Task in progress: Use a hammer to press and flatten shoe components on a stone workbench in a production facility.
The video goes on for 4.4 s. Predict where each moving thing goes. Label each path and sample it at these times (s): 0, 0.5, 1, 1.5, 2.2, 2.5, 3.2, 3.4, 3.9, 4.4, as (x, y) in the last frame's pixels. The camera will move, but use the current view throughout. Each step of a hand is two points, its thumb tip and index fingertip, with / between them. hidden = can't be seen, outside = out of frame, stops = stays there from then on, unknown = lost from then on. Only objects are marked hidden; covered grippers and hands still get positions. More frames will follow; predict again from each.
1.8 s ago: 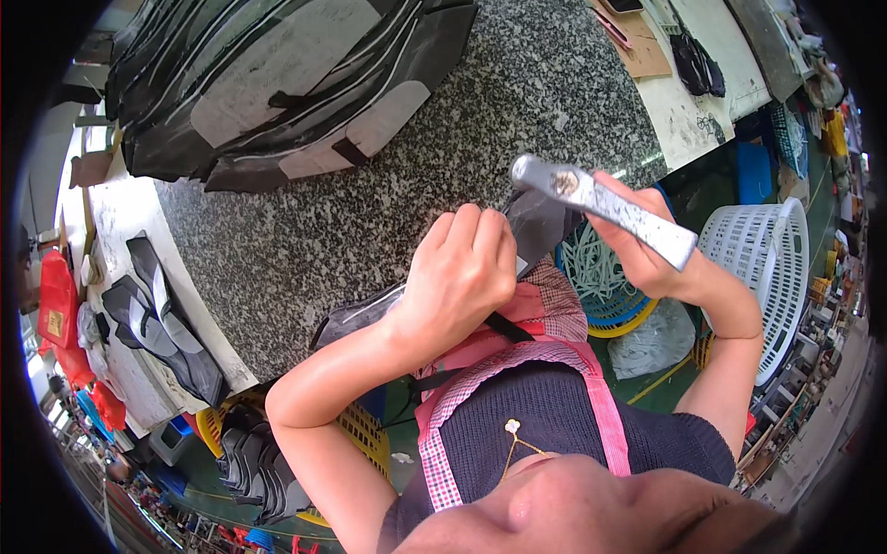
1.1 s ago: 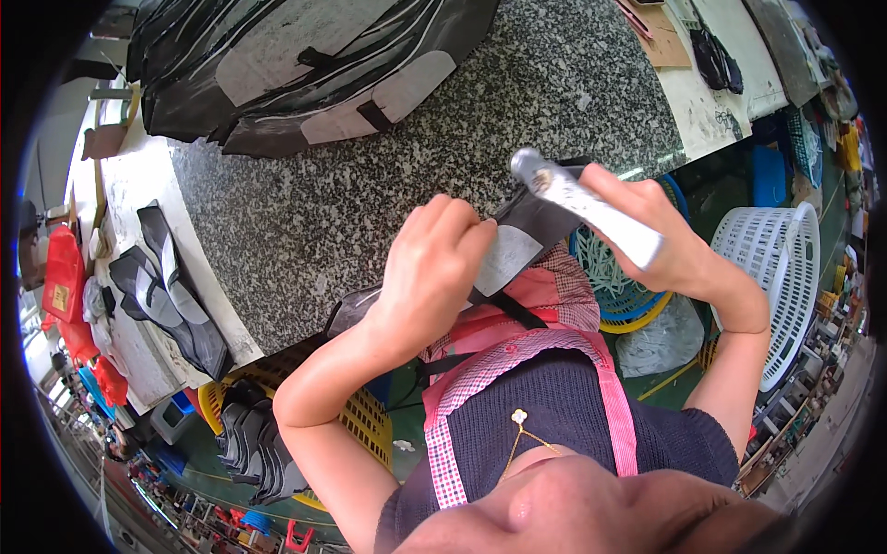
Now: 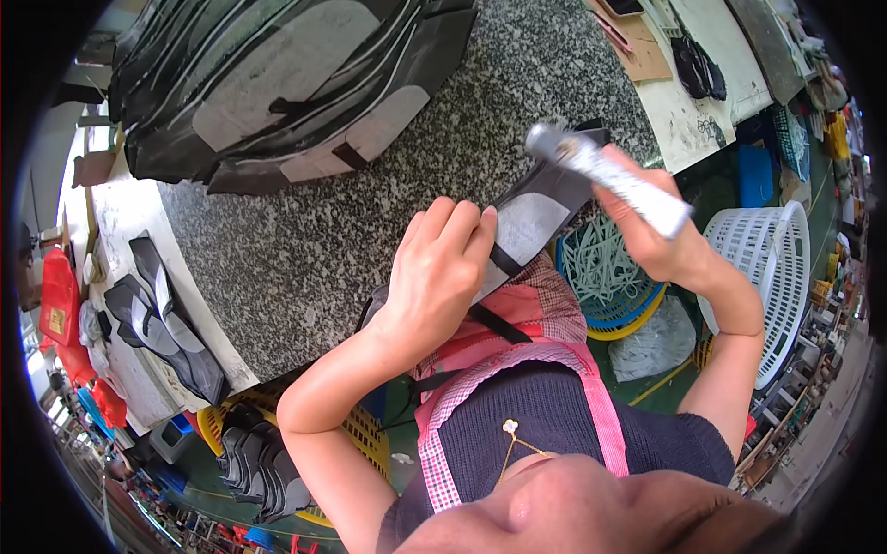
metal hammer with wooden handle: (610, 179) (559, 225) (543, 224) (538, 241) (505, 224) (507, 226) (549, 234) (537, 250) (539, 239) (526, 276)
black and gray shoe upper piece: (502, 258) (492, 261) (486, 272) (494, 271) (551, 215) (558, 214) (528, 220) (520, 230) (512, 232) (501, 241)
left hand: (478, 255)/(490, 216) (471, 245)/(471, 229) (444, 277)/(448, 249) (435, 288)/(443, 264) (458, 237)/(464, 233) (463, 230)/(463, 228) (466, 262)/(471, 229) (467, 256)/(469, 234) (440, 280)/(446, 257) (442, 284)/(443, 259)
right hand: (603, 197)/(602, 185) (564, 244)/(558, 221) (551, 251)/(540, 232) (529, 274)/(525, 242) (529, 245)/(534, 223) (534, 245)/(537, 220) (570, 250)/(559, 225) (560, 255)/(553, 232) (546, 272)/(541, 250) (534, 287)/(538, 266)

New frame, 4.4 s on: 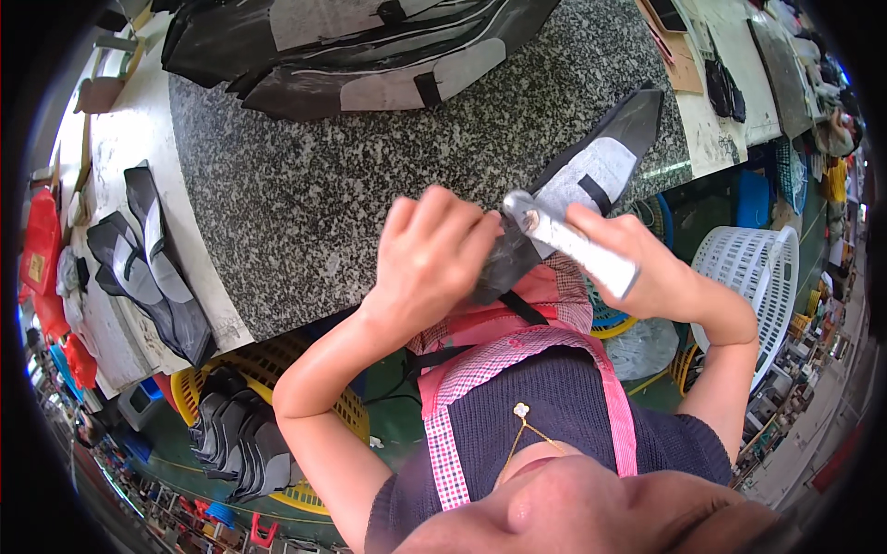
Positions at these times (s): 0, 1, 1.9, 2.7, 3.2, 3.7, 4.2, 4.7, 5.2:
metal hammer with wooden handle: (570, 242) (560, 230) (547, 224) (677, 60) outside outside outside outside (680, 21)
black and gray shoe upper piece: (578, 191) (565, 189) (579, 179) (141, 278) (137, 269) stops
black and gray shoe upper piece: (374, 11) (374, 11) (374, 11) (374, 11) (374, 11) outside outside (83, 143) (362, 291)
left hand: (479, 245)/(485, 218) (467, 254)/(463, 241) (511, 274)/(514, 243) (181, 307)/(163, 298) (415, 22)/outside outside outside unknown
right hand: (577, 253)/(583, 234) (572, 260)/(551, 230) (542, 242)/(547, 210) (695, 74)/(657, 84) (570, 5)/outside outside outside outside (683, 43)/(609, 12)

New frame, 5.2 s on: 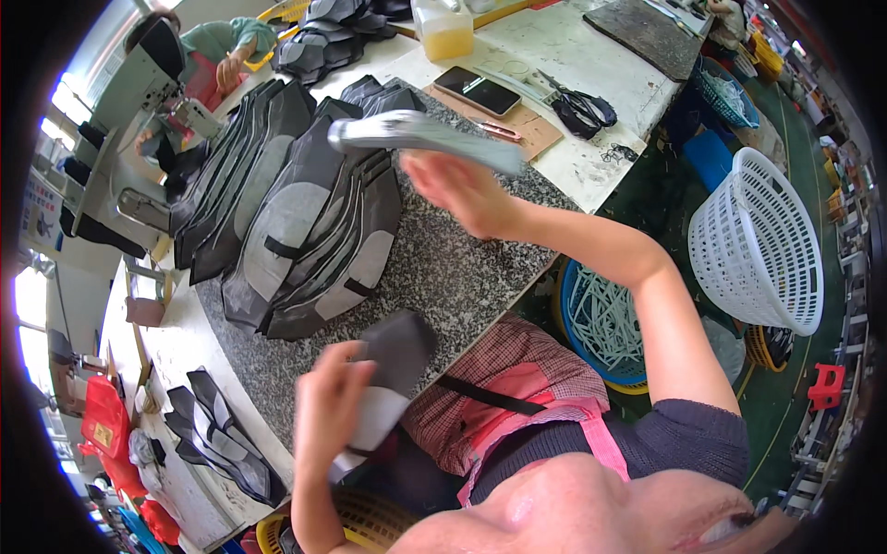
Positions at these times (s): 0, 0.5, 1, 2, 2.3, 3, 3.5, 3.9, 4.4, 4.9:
metal hammer with wooden handle: (427, 140) (532, 260) (526, 279) (508, 292) (506, 285) (506, 300) (499, 307) (508, 265) (494, 265) (494, 262)
black and gray shoe upper piece: (366, 422) (453, 379) (441, 393) (452, 397) (450, 401) (458, 397) (462, 398) (466, 392) (460, 343) (468, 346)
left hand: (356, 370)/(353, 358) (460, 308)/(454, 286) (452, 302)/(453, 291) (452, 328)/(453, 313) (453, 339)/(449, 319) (452, 343)/(450, 330) (450, 357)/(446, 347) (446, 355)/(453, 336) (452, 304)/(449, 295) (449, 320)/(454, 301)
right hand: (423, 163)/(396, 173) (530, 277)/(522, 280) (528, 295)/(523, 285) (517, 293)/(509, 286) (514, 296)/(505, 282) (517, 314)/(504, 299) (514, 313)/(504, 303) (510, 283)/(501, 273) (507, 276)/(510, 272) (504, 275)/(505, 272)

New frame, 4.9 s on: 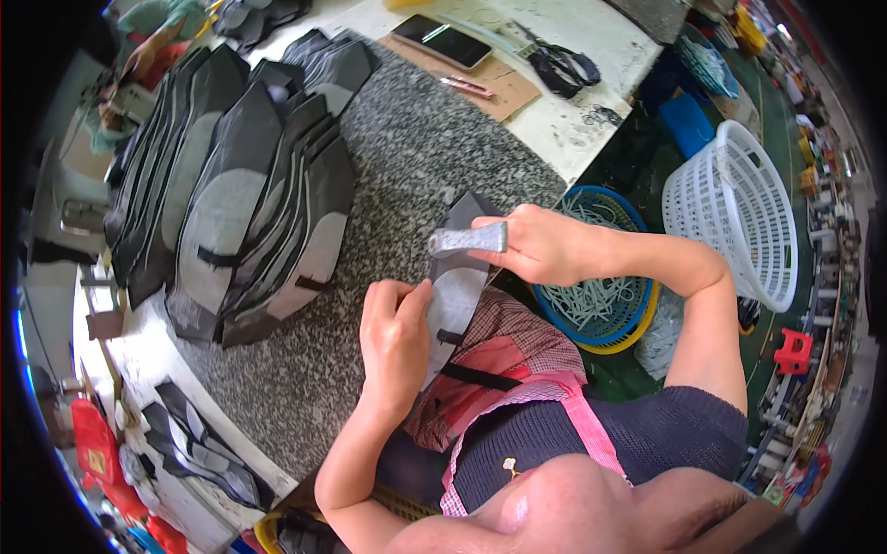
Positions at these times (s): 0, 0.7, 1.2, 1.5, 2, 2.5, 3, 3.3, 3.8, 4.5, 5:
metal hammer with wooden handle: (471, 241) (483, 267) (489, 266) (483, 281) (485, 279) (474, 341) (467, 264) (465, 268) (478, 273) (476, 298) (456, 331)
black and gray shoe upper piece: (442, 324) (437, 330) (441, 328) (440, 330) (438, 338) (436, 339) (436, 324) (443, 286) (442, 291) (434, 299) (430, 301)
left hand: (423, 305)/(427, 284) (430, 305)/(427, 288) (428, 336)/(427, 304) (426, 329)/(424, 315) (426, 347)/(416, 337) (414, 368)/(407, 359) (421, 352)/(416, 344) (425, 327)/(416, 318) (421, 351)/(412, 330) (416, 361)/(408, 344) (405, 372)/(391, 362)
right hand: (484, 257)/(483, 251) (491, 273)/(492, 262) (498, 278)/(493, 258) (492, 288)/(476, 270) (484, 311)/(473, 291) (482, 347)/(466, 328) (469, 292)/(450, 273) (473, 284)/(469, 269) (487, 294)/(470, 279) (490, 326)/(467, 309) (472, 350)/(462, 329)

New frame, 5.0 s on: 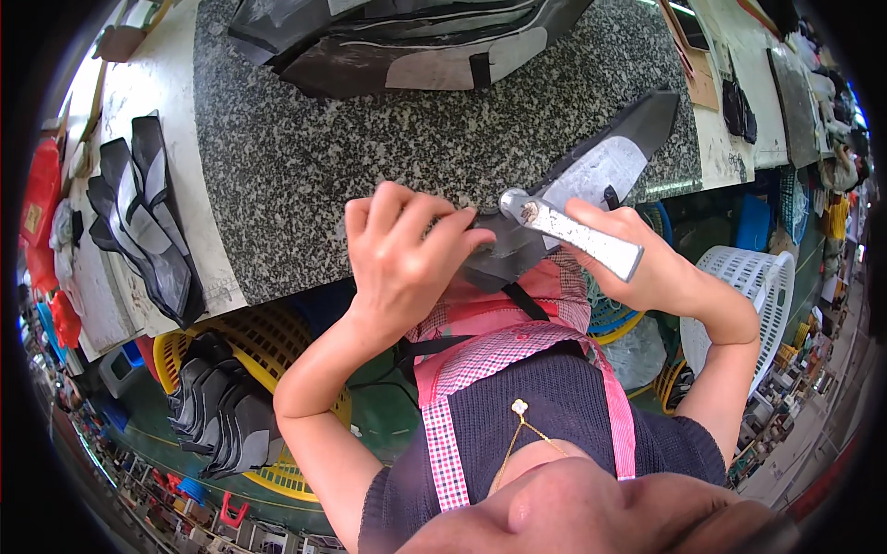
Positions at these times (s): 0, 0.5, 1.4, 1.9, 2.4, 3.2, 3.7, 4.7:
metal hammer with wooden handle: (572, 233) (573, 216) (554, 193) (712, 87) hidden outside (622, 9) (680, 182)
black and gray shoe upper piece: (590, 187) (586, 185) (564, 184) (119, 222) (133, 219) stops
black and gray shoe upper piece: outside outside outside outside outside outside (448, 256) (473, 246)
left hand: (473, 240)/(469, 220) (473, 246)/(470, 233) (520, 260)/(531, 228) (150, 255)/(136, 236) outside outside (514, 220)/(528, 186) (555, 180)/(573, 164)
right hand: (575, 261)/(581, 234) (575, 250)/(571, 223) (566, 222)/(557, 197) (732, 110)/(688, 117) outside outside (636, 35)/(601, 44) (664, 195)/(657, 196)

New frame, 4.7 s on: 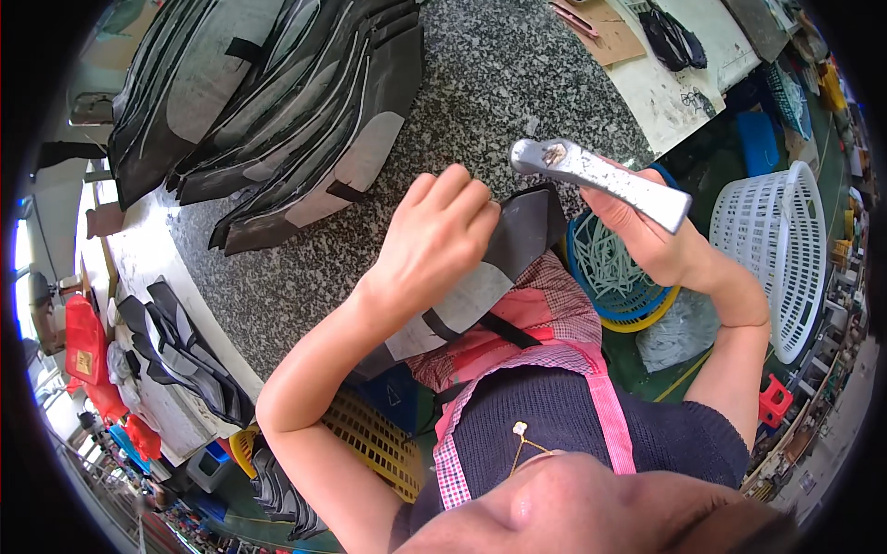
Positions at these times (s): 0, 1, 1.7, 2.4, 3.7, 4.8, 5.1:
metal hammer with wooden handle: (601, 179) (561, 222) (554, 232) (563, 258) (598, 175) (556, 224) (522, 251)
black and gray shoe upper piece: (438, 310) (459, 321) (454, 319) (481, 318) (501, 259) (505, 268) (503, 269)
left hand: (480, 230)/(490, 207) (475, 256)/(490, 223) (464, 264)/(465, 247) (455, 299)/(464, 271) (479, 248)/(488, 228) (455, 297)/(452, 279) (445, 308)/(438, 293)
right hand: (583, 205)/(583, 204) (573, 228)/(564, 212) (562, 247)/(556, 229) (557, 282)/(548, 252) (588, 210)/(580, 190) (542, 261)/(523, 236) (526, 276)/(522, 254)

